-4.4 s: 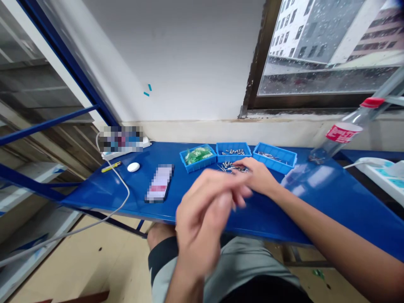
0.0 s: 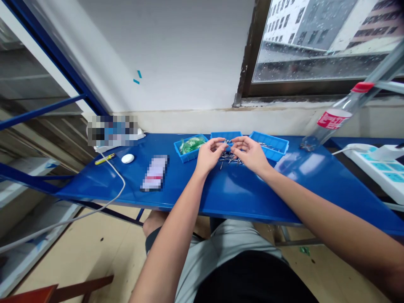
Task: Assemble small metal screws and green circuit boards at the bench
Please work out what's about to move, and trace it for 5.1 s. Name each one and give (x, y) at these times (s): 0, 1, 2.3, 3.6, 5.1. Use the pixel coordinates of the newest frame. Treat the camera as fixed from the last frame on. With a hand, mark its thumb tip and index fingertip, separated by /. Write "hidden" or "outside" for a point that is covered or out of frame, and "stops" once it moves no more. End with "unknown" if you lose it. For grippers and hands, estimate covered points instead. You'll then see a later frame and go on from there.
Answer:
small metal screw: (230, 146) (228, 147) (244, 135) (226, 142) (229, 146)
right hand: (231, 149)/(232, 143) (230, 149)/(230, 149) (239, 140)/(240, 144) (231, 152)/(229, 146) (228, 150)/(226, 151)

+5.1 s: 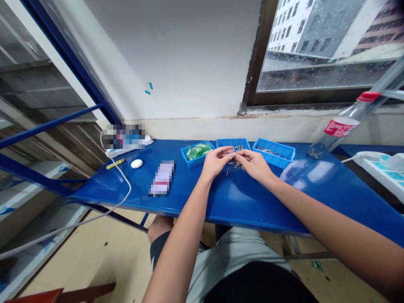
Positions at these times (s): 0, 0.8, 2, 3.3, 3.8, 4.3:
left hand: (235, 155)/(232, 148) (237, 155)/(237, 154) (230, 150)/(230, 151) (233, 160)/(234, 158) (234, 156)/(233, 152) (237, 154)/(237, 161)

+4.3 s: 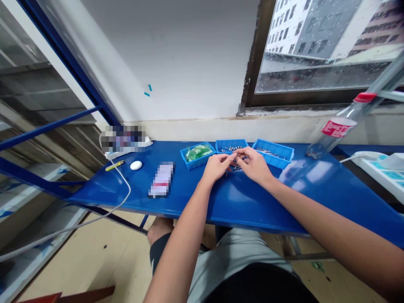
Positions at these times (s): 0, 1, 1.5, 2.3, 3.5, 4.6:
left hand: (236, 155)/(237, 162) (232, 159)/(230, 150) (220, 150)/(220, 144) (221, 152)/(222, 146) (231, 159)/(232, 157) (232, 161)/(232, 153)
right hand: (237, 158)/(234, 156) (234, 158)/(235, 154) (235, 157)/(230, 156) (232, 167)/(227, 168) (233, 158)/(233, 156) (234, 159)/(232, 157)

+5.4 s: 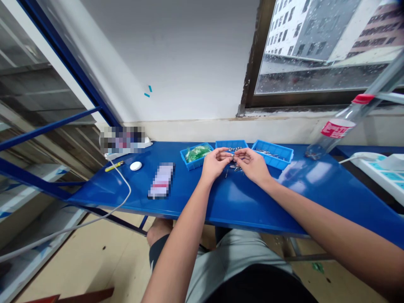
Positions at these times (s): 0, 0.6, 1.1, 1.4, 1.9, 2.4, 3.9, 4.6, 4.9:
left hand: (232, 159)/(229, 150) (229, 153)/(222, 148) (230, 152)/(225, 150) (233, 156)/(228, 152) (216, 144)/(222, 149) (227, 157)/(231, 160) (219, 144)/(226, 151) (213, 142)/(222, 149) (224, 148)/(224, 149)
right hand: (233, 158)/(235, 155) (233, 157)/(234, 154) (234, 158)/(232, 149) (234, 158)/(230, 155) (238, 152)/(236, 149) (240, 162)/(235, 159) (233, 167)/(228, 165) (224, 172)/(217, 173) (233, 161)/(224, 159)

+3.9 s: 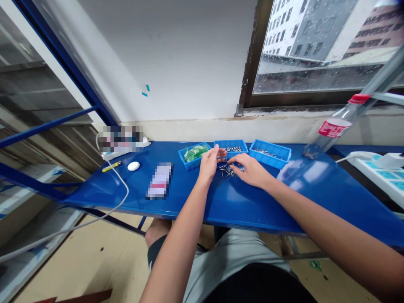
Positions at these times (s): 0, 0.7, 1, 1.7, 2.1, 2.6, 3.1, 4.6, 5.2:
small metal screw: hidden hidden (225, 153) (234, 154) (231, 157) (231, 157) (233, 156) (248, 143) (245, 150)
left hand: (218, 144)/(225, 151) (211, 142)/(221, 149) (222, 148)/(223, 149) (233, 155)/(233, 152) (233, 161)/(232, 152) (231, 160)/(229, 148) (233, 157)/(231, 152) (237, 166)/(237, 161) (231, 168)/(236, 165)
right hand: (232, 167)/(227, 165) (223, 172)/(216, 172) (231, 161)/(222, 158) (235, 159)/(232, 152) (233, 162)/(231, 159) (233, 158)/(232, 159) (232, 160)/(231, 160) (243, 148)/(243, 150) (247, 147)/(244, 150)

